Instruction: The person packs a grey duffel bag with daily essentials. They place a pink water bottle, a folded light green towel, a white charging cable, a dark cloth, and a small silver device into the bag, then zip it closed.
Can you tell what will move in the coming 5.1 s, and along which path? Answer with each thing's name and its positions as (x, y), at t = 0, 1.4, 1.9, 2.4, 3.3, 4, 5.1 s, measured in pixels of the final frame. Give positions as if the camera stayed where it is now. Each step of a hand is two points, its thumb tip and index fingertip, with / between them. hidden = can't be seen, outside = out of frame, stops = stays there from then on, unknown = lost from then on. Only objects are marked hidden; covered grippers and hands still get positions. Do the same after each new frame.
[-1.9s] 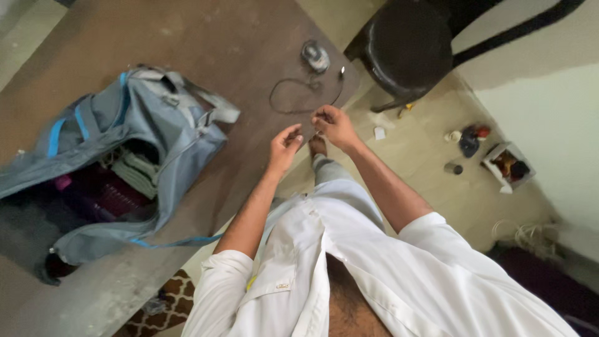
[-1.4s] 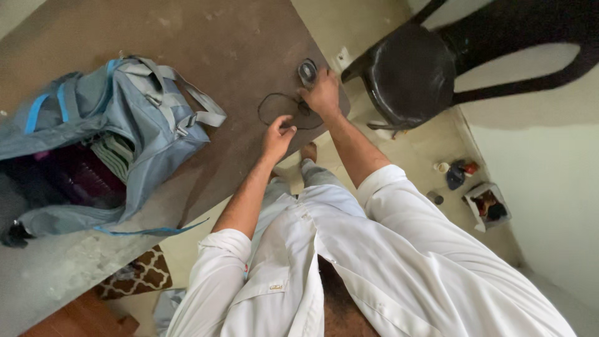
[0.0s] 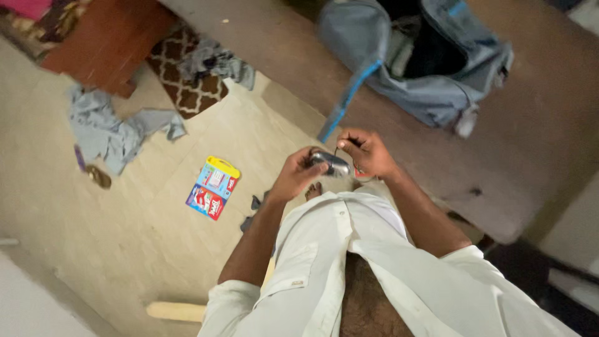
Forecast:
small silver device with black cord: (329, 164) (361, 221) (340, 238) (315, 246) (299, 207) (343, 112) outside
grey duffel bag with blue trim: (416, 56) (416, 56) (416, 56) (416, 56) (416, 56) (416, 56) outside
left hand: (324, 165)/(325, 154) (355, 225)/(341, 215) (332, 235)/(326, 221) (321, 241)/(311, 229) (296, 205)/(294, 194) (332, 118)/(331, 115) outside
right hand: (339, 143)/(342, 148) (361, 212)/(369, 217) (332, 205)/(337, 209) (324, 211)/(327, 211) (308, 187)/(304, 189) (343, 120)/(338, 118) (513, 6)/(506, 3)

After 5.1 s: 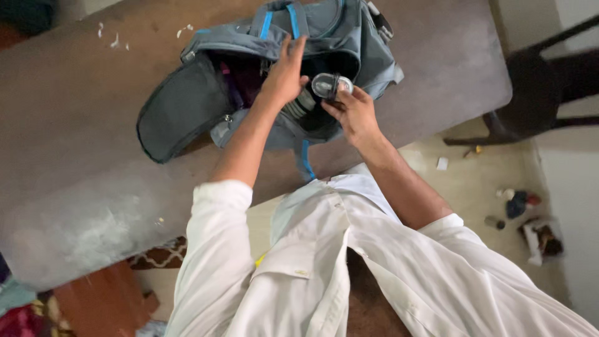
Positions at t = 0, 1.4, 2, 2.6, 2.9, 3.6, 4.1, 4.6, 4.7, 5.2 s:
grey duffel bag with blue trim: (285, 75) (283, 72) (278, 67) (285, 87) (288, 88) (301, 84) stops
left hand: (303, 78)/(303, 36) (290, 51)/(286, 31) (259, 115)/(245, 108) (252, 145)/(239, 138) (251, 148)/(232, 131) (194, 118)/(182, 125) (264, 121)/(262, 112) (242, 134)/(238, 123) (245, 128)/(241, 121) (238, 118)/(236, 105)
right hand: (344, 87)/(336, 84) (314, 60)/(317, 56) (313, 88)/(332, 85) (341, 104)/(353, 101) (340, 111)/(350, 108) (331, 136)/(338, 124) (335, 128)/(335, 125) (280, 133)/(280, 124) (262, 132)/(263, 120) (249, 117)/(249, 106)

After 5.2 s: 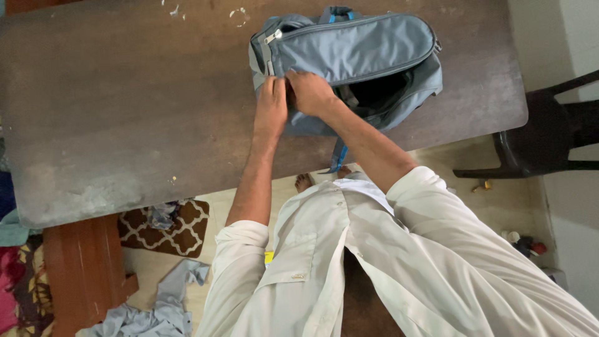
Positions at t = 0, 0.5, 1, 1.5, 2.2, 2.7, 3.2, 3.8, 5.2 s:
grey duffel bag with blue trim: (344, 70) (346, 75) (354, 86) (350, 82) (358, 75) (358, 68) (371, 71) (363, 82) (358, 80)
left hand: (280, 92)/(281, 79) (291, 106)/(288, 94) (278, 123)/(279, 111) (324, 121)/(293, 104) (309, 77)/(270, 41) (370, 124)/(357, 140) (387, 119)/(364, 133) (357, 117)/(347, 133) (378, 153)/(385, 120)
right hand: (291, 93)/(293, 82) (296, 84)/(302, 88) (440, 91)/(440, 96) (445, 86)/(446, 96) (398, 154)/(400, 155) (386, 148)/(389, 150) (378, 153)/(382, 157) (395, 146)/(408, 154) (411, 132)/(411, 118)

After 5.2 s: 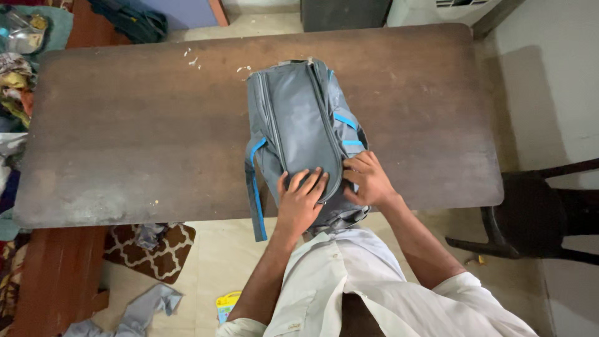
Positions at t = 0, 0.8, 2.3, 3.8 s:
grey duffel bag with blue trim: (304, 140) (282, 167) (275, 145) (298, 162)
left hand: (322, 205)/(326, 175) (267, 100)/(268, 86) (308, 123)/(290, 137) (339, 179)/(331, 181)
right hand: (349, 189)/(346, 176) (288, 97)/(282, 92) (312, 144)/(311, 141) (299, 220)/(305, 218)

